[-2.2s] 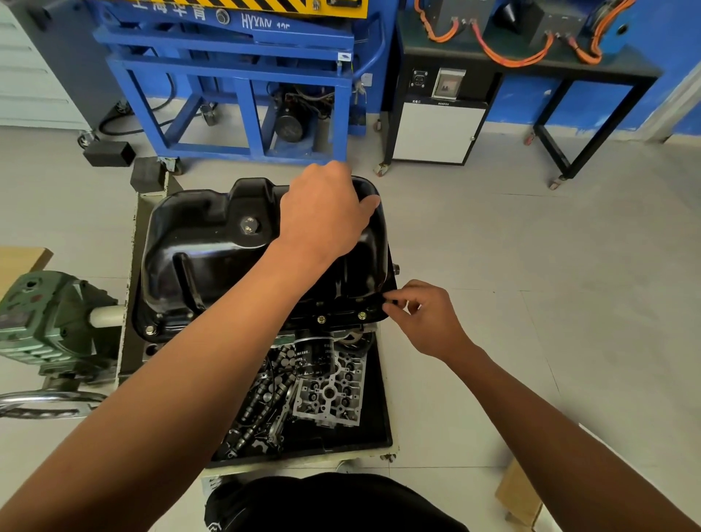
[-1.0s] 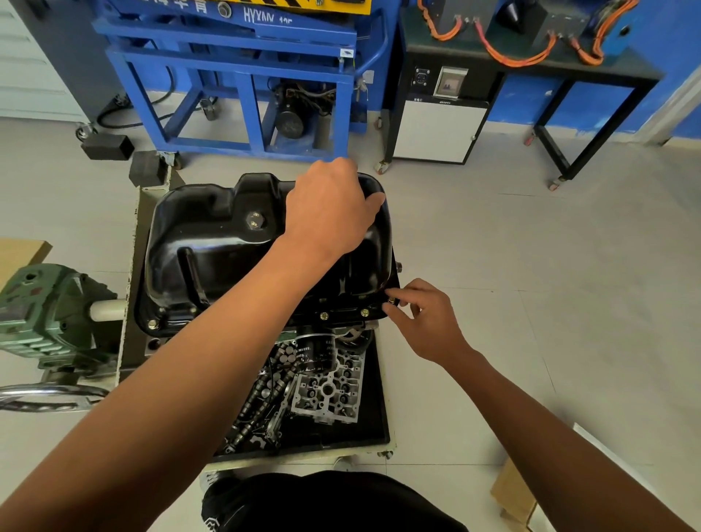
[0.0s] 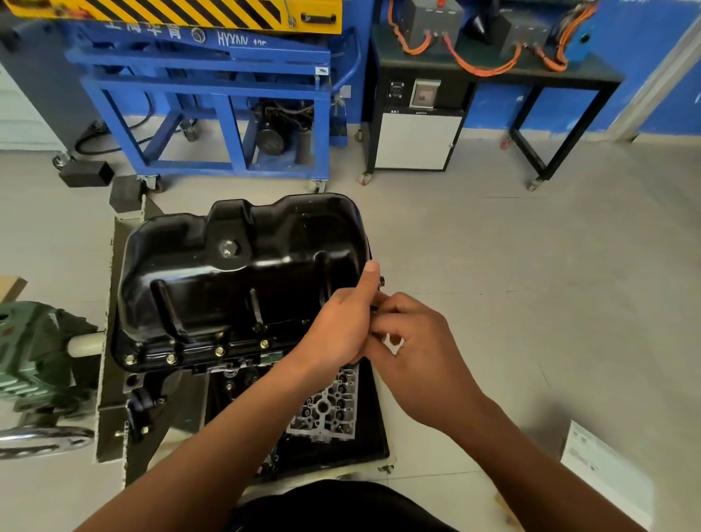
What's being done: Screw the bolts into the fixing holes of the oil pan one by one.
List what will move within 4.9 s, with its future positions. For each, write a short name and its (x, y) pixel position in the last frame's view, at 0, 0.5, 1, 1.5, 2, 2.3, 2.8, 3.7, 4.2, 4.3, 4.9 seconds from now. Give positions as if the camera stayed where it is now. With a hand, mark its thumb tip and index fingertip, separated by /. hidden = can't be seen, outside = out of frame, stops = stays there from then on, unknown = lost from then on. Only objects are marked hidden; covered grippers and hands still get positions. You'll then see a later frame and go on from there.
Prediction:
small brass-colored bolt: hidden hidden (389, 328) (389, 290) (372, 284) stops
left hand: (376, 261)/(398, 325) (376, 308)/(383, 337) (388, 322)/(381, 352) (362, 273)/(361, 290) (320, 185)/(312, 193) (320, 185)/(313, 195) stops
right hand: (358, 332)/(349, 337) (371, 347)/(364, 345) (371, 345)/(384, 330) (393, 294)/(389, 286) (374, 287)/(371, 288) (374, 287)/(379, 292) (379, 288)/(386, 295) (376, 288)/(376, 292) stops

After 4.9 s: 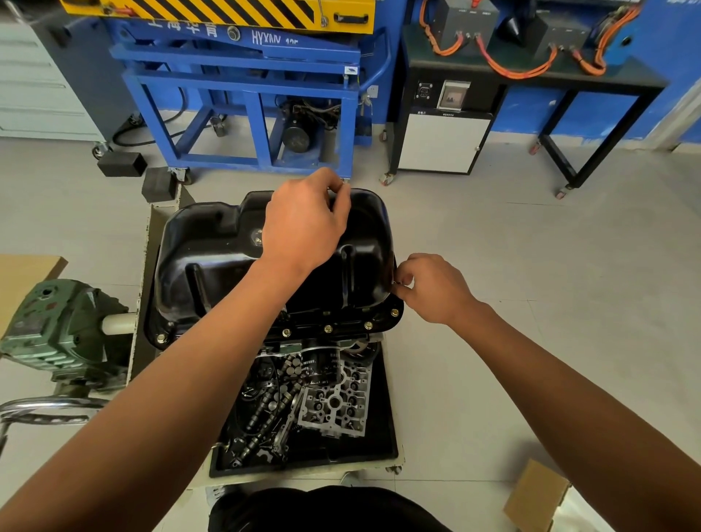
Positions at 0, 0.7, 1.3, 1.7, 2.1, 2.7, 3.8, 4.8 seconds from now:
small brass-colored bolt: hidden hidden hidden hidden (421, 201) (398, 262) hidden hidden
left hand: (348, 182)/(341, 194) (348, 182)/(341, 195) (347, 162)/(337, 201) (363, 146)/(410, 219) (399, 169)/(404, 229) (388, 207)/(379, 216) stops
right hand: (393, 282)/(399, 288) (392, 283)/(400, 289) (410, 248)/(407, 238) (360, 243)/(360, 248) (425, 189)/(415, 199) (396, 264)/(403, 262) (394, 249)/(398, 257) (390, 250)/(399, 258)

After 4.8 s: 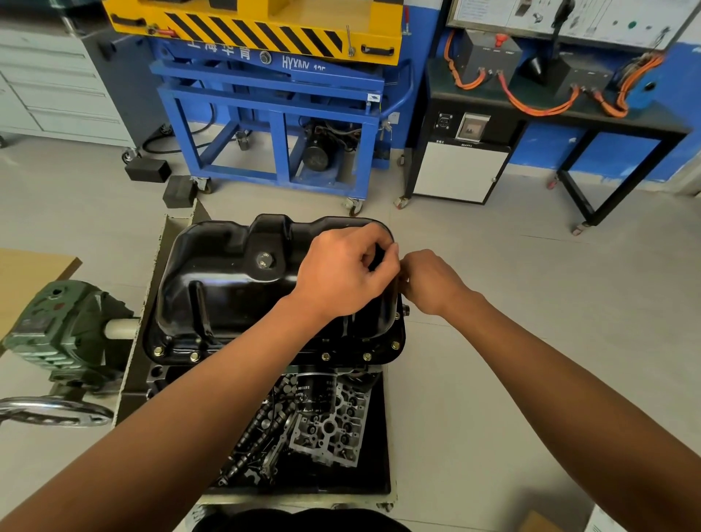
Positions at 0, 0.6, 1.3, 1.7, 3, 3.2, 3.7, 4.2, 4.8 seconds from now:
left hand: (393, 242)/(386, 251) (394, 242)/(387, 250) (395, 244)/(386, 252) (393, 243)/(385, 251) (393, 244)/(385, 252) (392, 245)/(385, 254) (392, 244)/(384, 253) (391, 243)/(384, 251) (394, 199)/(396, 227)
right hand: (396, 280)/(404, 290) (402, 282)/(405, 291) (410, 282)/(410, 291) (401, 280)/(412, 291) (398, 281)/(404, 287) (406, 284)/(401, 289) (403, 281)/(402, 288) (399, 281)/(405, 289) (417, 242)/(414, 239)

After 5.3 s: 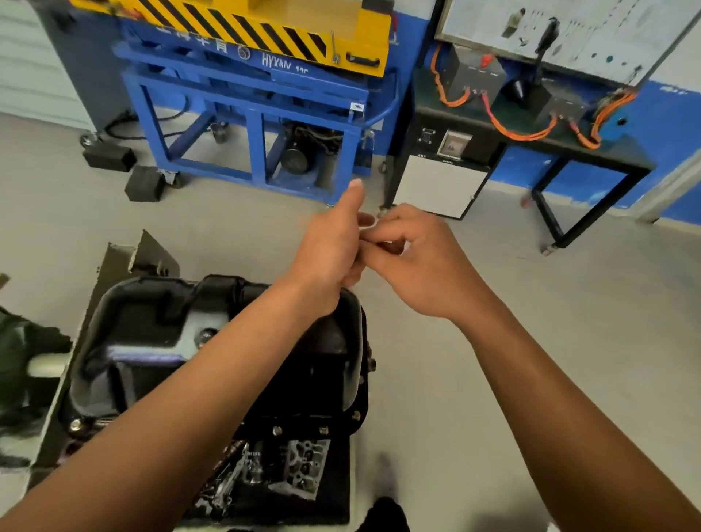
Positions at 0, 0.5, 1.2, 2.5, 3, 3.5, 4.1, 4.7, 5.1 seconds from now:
small brass-colored bolt: hidden (416, 215) (357, 306) stops
left hand: (357, 183)/(379, 224) (366, 204)/(383, 239) (349, 233)/(340, 254) (350, 226)/(340, 250) stops
right hand: (354, 244)/(341, 251) (402, 214)/(395, 218) (355, 306)/(349, 306) (352, 303)/(354, 308) (350, 308)/(352, 301) (351, 306)/(352, 301) (348, 307)/(350, 302) (351, 306)/(355, 310) (361, 305)/(365, 313)

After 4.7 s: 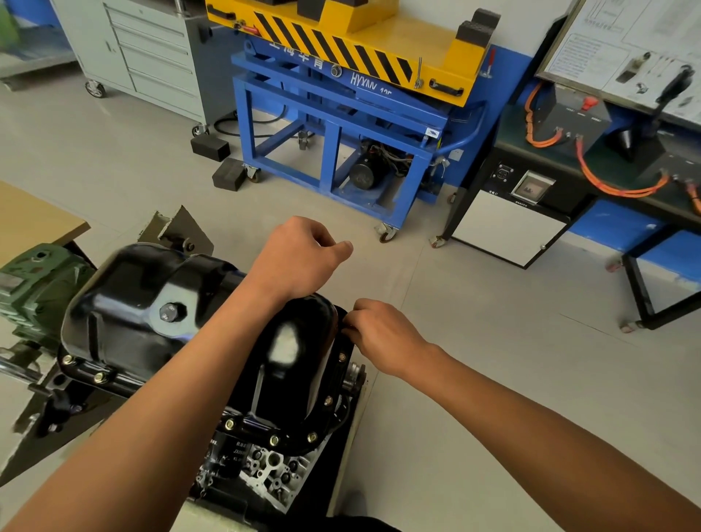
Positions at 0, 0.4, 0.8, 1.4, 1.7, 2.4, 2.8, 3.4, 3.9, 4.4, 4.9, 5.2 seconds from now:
small brass-colored bolt: hidden hidden hidden hidden hidden hidden hidden hidden hidden hidden (320, 222) (332, 237)
left hand: (348, 240)/(332, 261) (348, 239)/(332, 260) (349, 239)/(333, 260) (349, 239)/(332, 261) (348, 239)/(332, 260) (349, 238)/(332, 260) (334, 196)/(330, 248) (294, 172)/(330, 229) (312, 178)/(334, 245) (327, 203)/(335, 250) (314, 210)/(318, 242) (326, 226)/(321, 252)
right hand: (344, 323)/(349, 329) (356, 324)/(358, 334) (342, 322)/(343, 327) (337, 324)/(343, 319) (339, 322)/(353, 321) (345, 324)/(348, 326) (329, 247)/(325, 245) (291, 244)/(288, 254) (297, 253)/(294, 253) (325, 242)/(326, 239) (314, 230)/(318, 221) (325, 249)/(330, 243)

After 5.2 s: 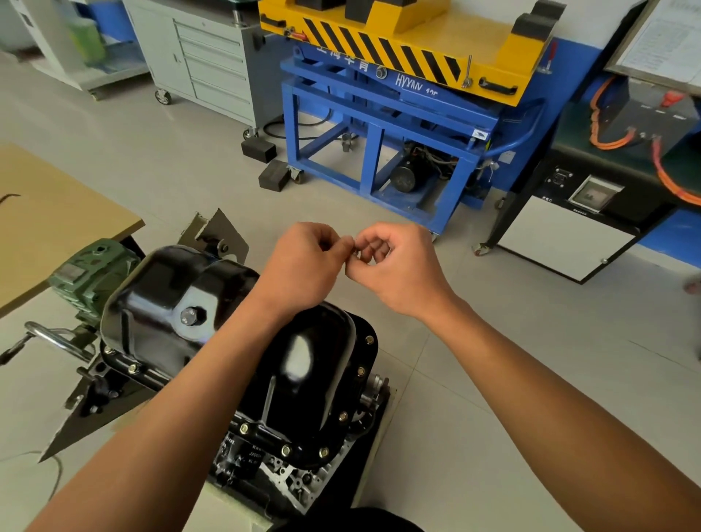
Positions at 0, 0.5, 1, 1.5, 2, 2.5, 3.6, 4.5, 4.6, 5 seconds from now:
small brass-colored bolt: (354, 248) (347, 316) stops
left hand: (349, 237)/(341, 264) (321, 214)/(330, 227) (321, 217)/(327, 229) (323, 218)/(328, 230) (324, 220)/(329, 234) stops
right hand: (346, 260)/(351, 254) (347, 318)/(343, 312) (347, 317)/(349, 315) (343, 322)/(336, 321) (345, 322)/(338, 320) (345, 318)/(347, 320) (345, 323)/(342, 318) (349, 317)/(344, 325) (349, 318)/(349, 326) (346, 319)/(349, 320)

